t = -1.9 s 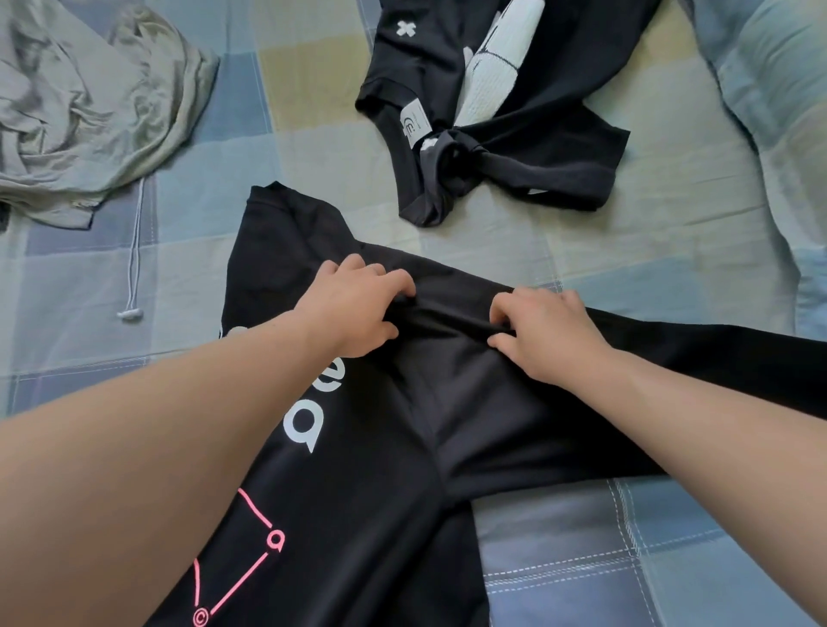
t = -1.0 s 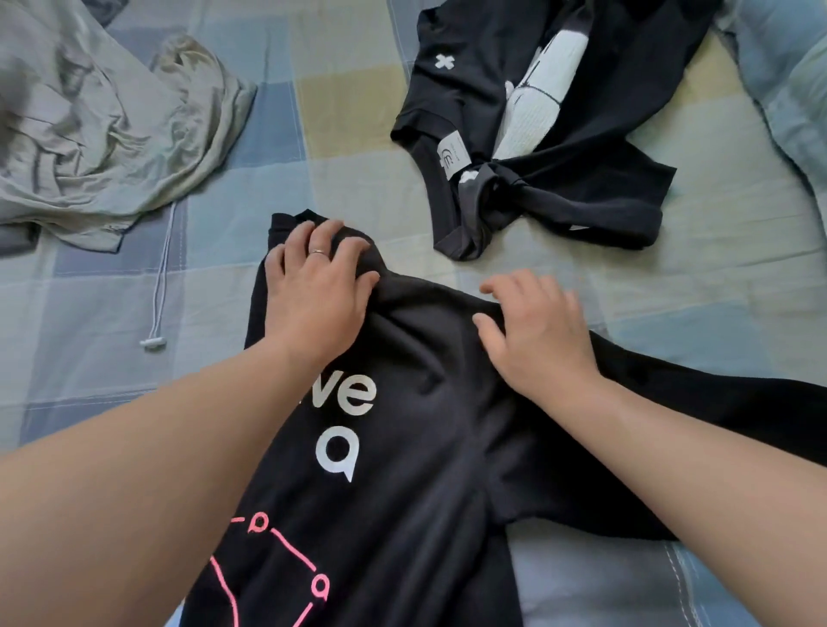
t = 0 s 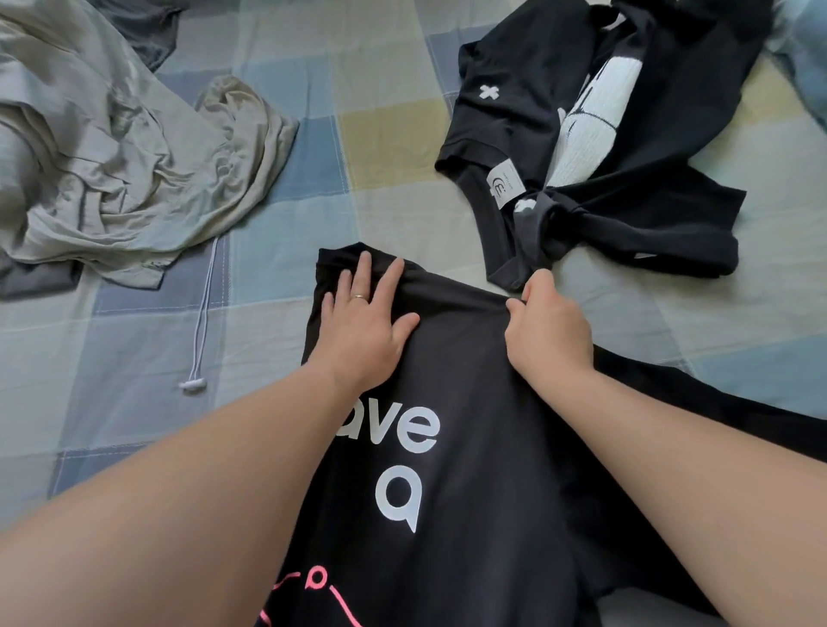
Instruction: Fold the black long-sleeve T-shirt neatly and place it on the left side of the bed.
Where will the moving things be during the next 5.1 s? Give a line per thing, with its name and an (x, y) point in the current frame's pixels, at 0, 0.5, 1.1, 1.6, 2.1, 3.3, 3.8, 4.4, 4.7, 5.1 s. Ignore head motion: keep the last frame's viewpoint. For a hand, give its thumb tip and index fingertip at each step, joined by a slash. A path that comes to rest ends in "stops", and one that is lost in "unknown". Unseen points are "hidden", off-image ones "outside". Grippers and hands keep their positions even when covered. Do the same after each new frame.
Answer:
black long-sleeve T-shirt: (433, 537) (443, 557) outside outside outside outside outside outside outside outside
left hand: (411, 312)/(395, 260) (421, 473)/(409, 403) outside outside outside outside outside outside outside outside
right hand: (517, 295)/(531, 300) (480, 486)/(473, 419) outside outside outside unknown

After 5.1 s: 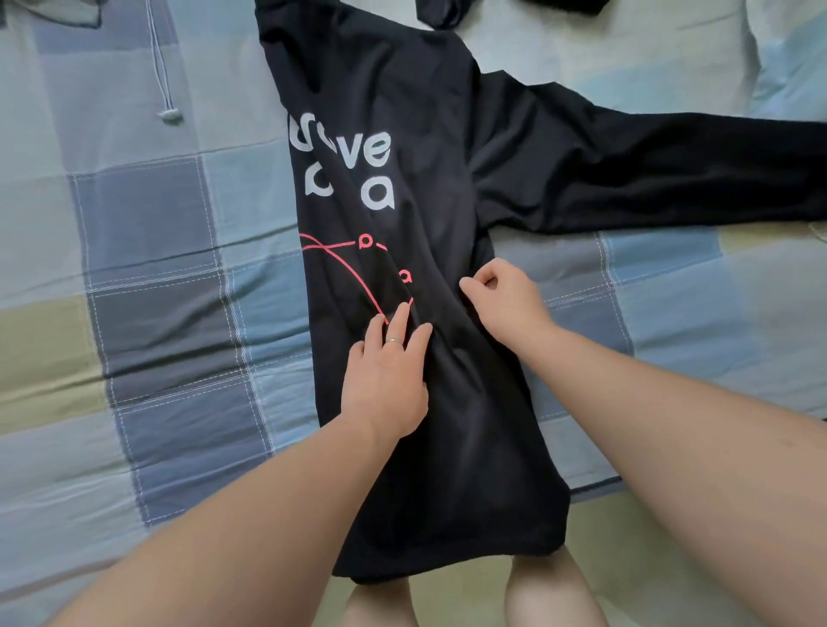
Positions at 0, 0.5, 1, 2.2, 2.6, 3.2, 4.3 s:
black long-sleeve T-shirt: (413, 278) (421, 270) (430, 264) (420, 341) (423, 304) (450, 247) (641, 126)
left hand: (422, 373)/(425, 314) (434, 369)/(423, 319) (451, 318)/(435, 275) (428, 541)/(408, 479) (453, 592)/(440, 596) (597, 293)/(584, 290) outside/(824, 152)
right hand: (464, 279)/(472, 289) (519, 268)/(530, 274) (512, 264)/(505, 225) (474, 521)/(473, 463) (542, 582)/(520, 521) (739, 281)/(722, 257) outside

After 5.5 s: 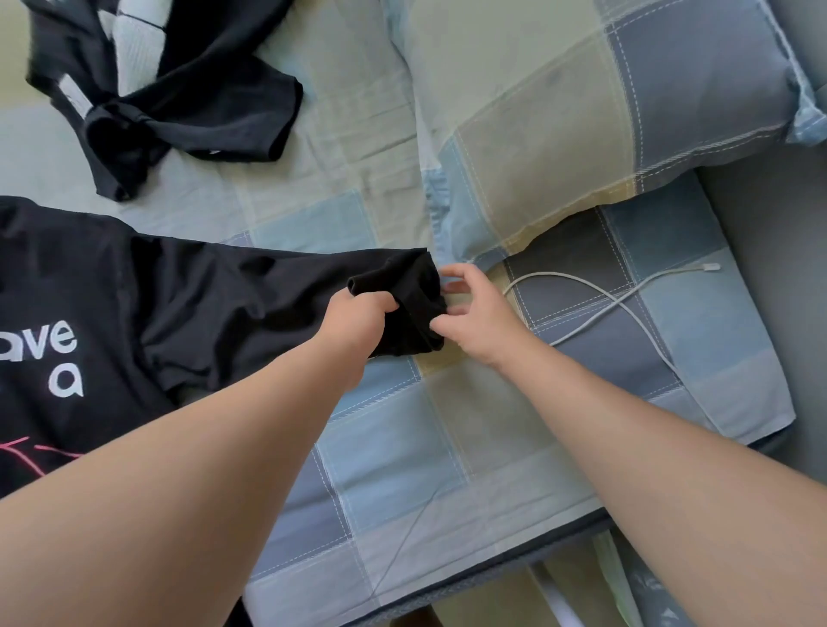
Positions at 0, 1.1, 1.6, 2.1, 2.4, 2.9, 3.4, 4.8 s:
black long-sleeve T-shirt: (129, 356) (50, 430) (104, 441) (122, 431) (62, 446) (87, 437) (118, 420) (9, 615)
left hand: (395, 305)/(398, 287) (159, 339)/(156, 317) outside outside outside outside (50, 369)/(24, 325) outside
right hand: (431, 321)/(438, 266) (222, 321)/(239, 296) (16, 381)/(32, 339) (37, 397)/(54, 345) outside/(40, 358) (33, 351)/(26, 308) (98, 350)/(97, 302) outside

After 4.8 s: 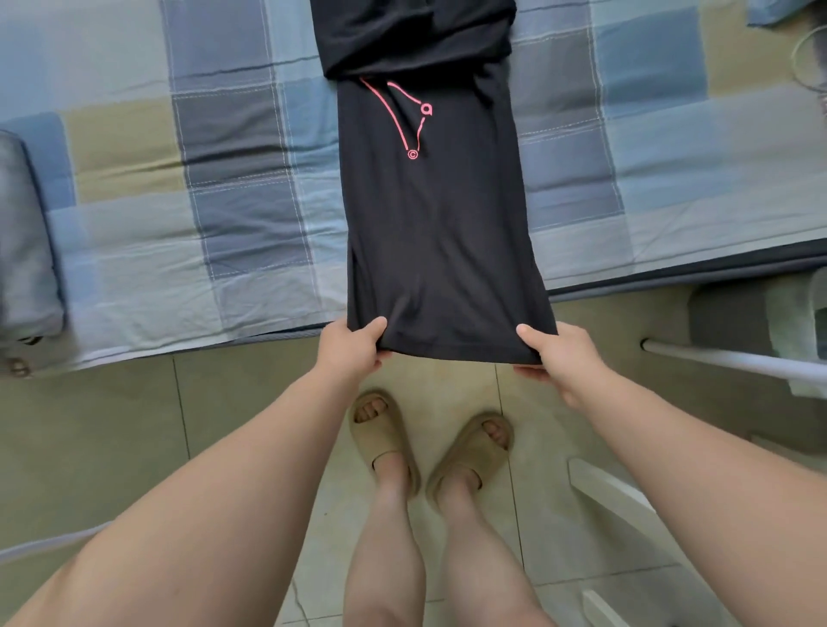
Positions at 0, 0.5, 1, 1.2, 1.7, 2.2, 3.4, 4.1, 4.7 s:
black long-sleeve T-shirt: (433, 142) (431, 125) outside outside (418, 57) (417, 44) (406, 59) (405, 70) (407, 73)
left hand: (383, 321)/(384, 322) (346, 326)/(336, 337) outside outside (374, 7)/outside (358, 5)/(319, 20) (342, 93)/(343, 107) (389, 70)/(377, 35) (362, 76)/(297, 37)
right hand: (517, 330)/(518, 327) (587, 310)/(591, 303) outside outside outside outside (484, 77)/(488, 93) (425, 68)/(428, 33) (457, 72)/(495, 13)

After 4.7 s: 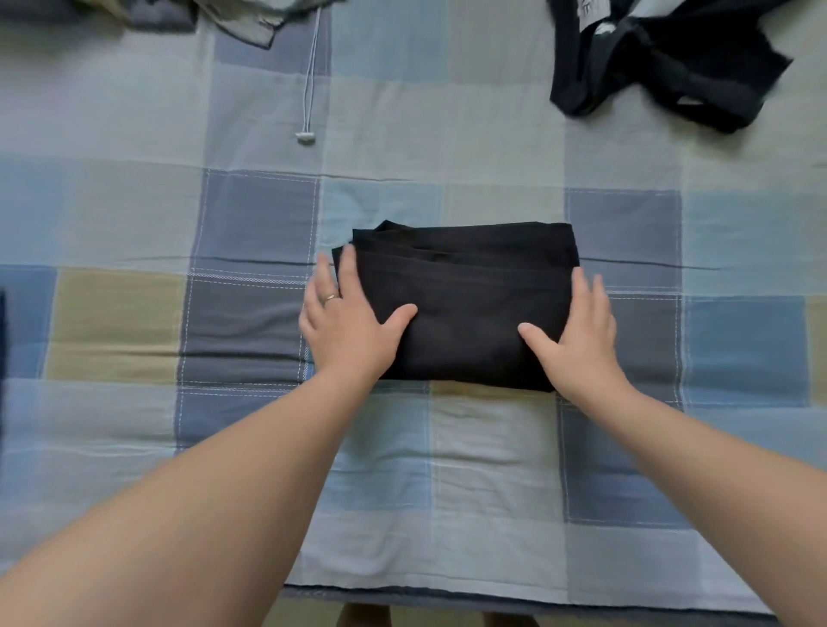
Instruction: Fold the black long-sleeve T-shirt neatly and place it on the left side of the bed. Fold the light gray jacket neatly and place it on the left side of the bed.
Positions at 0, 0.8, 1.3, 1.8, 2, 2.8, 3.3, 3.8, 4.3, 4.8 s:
black long-sleeve T-shirt: (463, 308) (335, 291) outside outside outside outside stops
left hand: (410, 305)/(345, 249) (67, 349)/(100, 352) outside outside outside outside unknown
right hand: (522, 325)/(578, 270) (417, 205)/(434, 212) outside outside outside outside unknown

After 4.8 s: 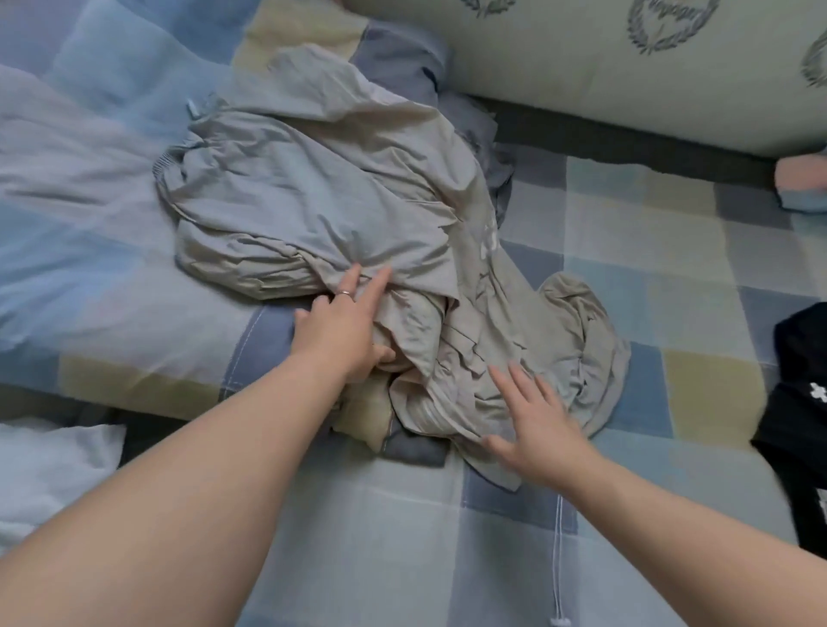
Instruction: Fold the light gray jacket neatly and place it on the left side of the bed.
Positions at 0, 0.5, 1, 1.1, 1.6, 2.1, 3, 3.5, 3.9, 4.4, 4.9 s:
light gray jacket: (394, 252) (394, 262) (582, 537) outside outside (644, 626) hidden hidden hidden hidden hidden
left hand: (392, 348)/(385, 263) (382, 317)/(393, 308) outside outside (529, 542)/(492, 473) (514, 452)/(513, 458) unknown
right hand: (479, 431)/(490, 360) (502, 393)/(491, 396) outside outside outside/(691, 598) (575, 551)/(571, 486) unknown

